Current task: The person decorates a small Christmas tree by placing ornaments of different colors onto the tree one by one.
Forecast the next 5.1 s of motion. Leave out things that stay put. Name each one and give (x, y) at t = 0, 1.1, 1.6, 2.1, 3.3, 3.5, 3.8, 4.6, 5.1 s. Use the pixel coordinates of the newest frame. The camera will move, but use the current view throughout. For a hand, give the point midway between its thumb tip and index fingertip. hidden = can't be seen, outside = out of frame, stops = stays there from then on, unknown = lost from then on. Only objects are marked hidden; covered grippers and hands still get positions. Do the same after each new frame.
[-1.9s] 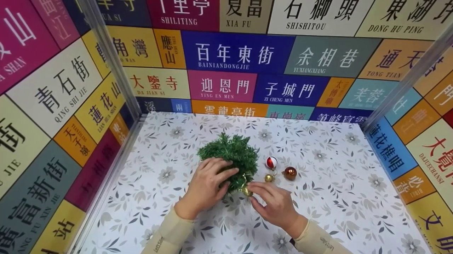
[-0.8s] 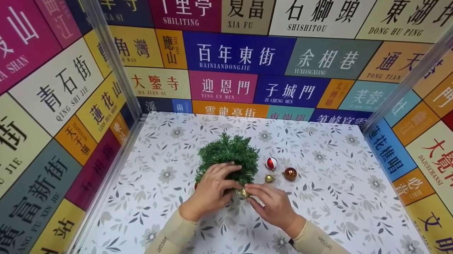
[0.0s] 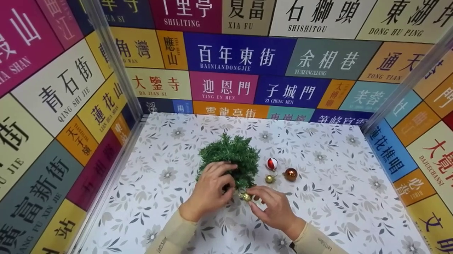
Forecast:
left hand: (236, 183) (240, 182) (243, 183) (245, 179) (241, 178) (241, 178) (241, 179) (229, 171) (228, 171)
right hand: (253, 193) (249, 191) (246, 190) (254, 184) (251, 185) (251, 185) (252, 183) (272, 181) (281, 179)

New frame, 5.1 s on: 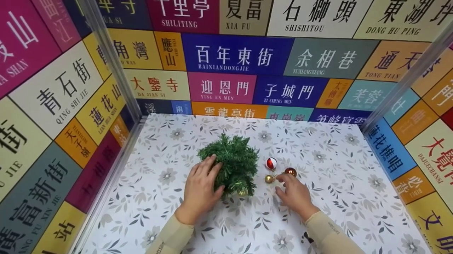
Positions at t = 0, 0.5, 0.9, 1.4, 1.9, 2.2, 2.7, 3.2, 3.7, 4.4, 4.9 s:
textured gold ornament: (243, 193) (243, 193) (243, 192) (233, 196) (225, 198) (221, 198) stops
left hand: (227, 171) (226, 171) (224, 171) (219, 169) (216, 167) stops
right hand: (280, 179) (272, 173) stops

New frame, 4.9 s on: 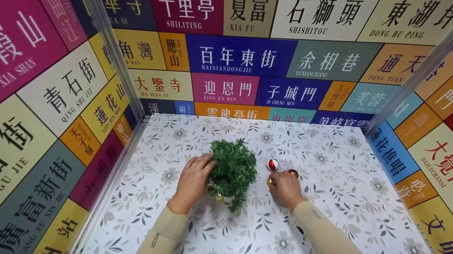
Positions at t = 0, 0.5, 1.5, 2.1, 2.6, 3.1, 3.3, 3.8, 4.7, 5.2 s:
smooth gold ball ornament: (270, 181) (269, 180) (264, 182) (262, 183) (257, 185) (254, 187) (254, 187) (251, 189) (240, 197) (241, 198)
left hand: (216, 165) (215, 164) (215, 164) (228, 169) (243, 183) (247, 183) stops
right hand: (274, 178) (272, 176) (268, 177) (265, 179) (259, 182) (258, 184) (258, 184) (255, 186) (252, 185) (249, 186)

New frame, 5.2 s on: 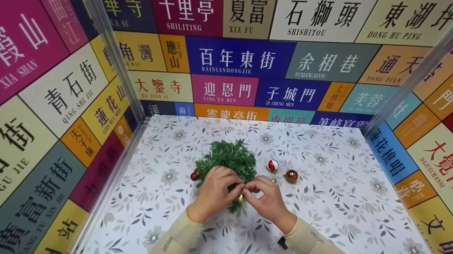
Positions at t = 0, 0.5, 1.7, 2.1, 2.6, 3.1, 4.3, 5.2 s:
smooth gold ball ornament: (241, 198) (248, 191) (243, 199) (244, 198) (244, 198) (244, 198) (236, 202) (230, 203)
left hand: (247, 180) (244, 174) (245, 178) (244, 179) (240, 179) (227, 175) (220, 172) (220, 171)
right hand: (249, 186) (253, 179) (250, 186) (253, 184) (256, 183) (266, 183) (271, 187) (298, 171)

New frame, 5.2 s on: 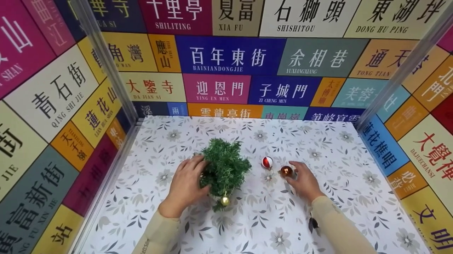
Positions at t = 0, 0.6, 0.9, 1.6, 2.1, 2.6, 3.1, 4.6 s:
smooth gold ball ornament: (225, 201) (224, 201) (222, 202) (217, 202) (213, 203) (211, 202) stops
shiny copper ball ornament: (286, 171) (287, 171) (287, 172) (287, 172) (287, 172) (287, 172) (287, 172) (265, 173)
right hand: (292, 167) (291, 168) (291, 168) (290, 168) (290, 169) (291, 169) (291, 168) (268, 170)

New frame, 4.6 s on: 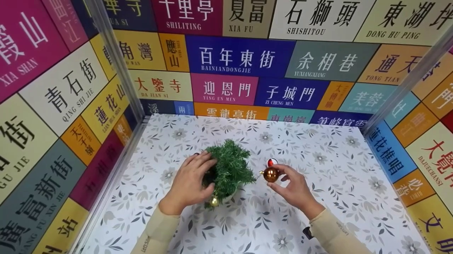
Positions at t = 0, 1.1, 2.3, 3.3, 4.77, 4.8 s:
shiny copper ball ornament: (271, 174) (257, 184) (250, 192) (238, 192) (239, 196) (239, 196)
left hand: (219, 168) (233, 179) (236, 181) (239, 183) (236, 187) (236, 187)
right hand: (274, 172) (261, 182) (254, 190) (248, 188) stops

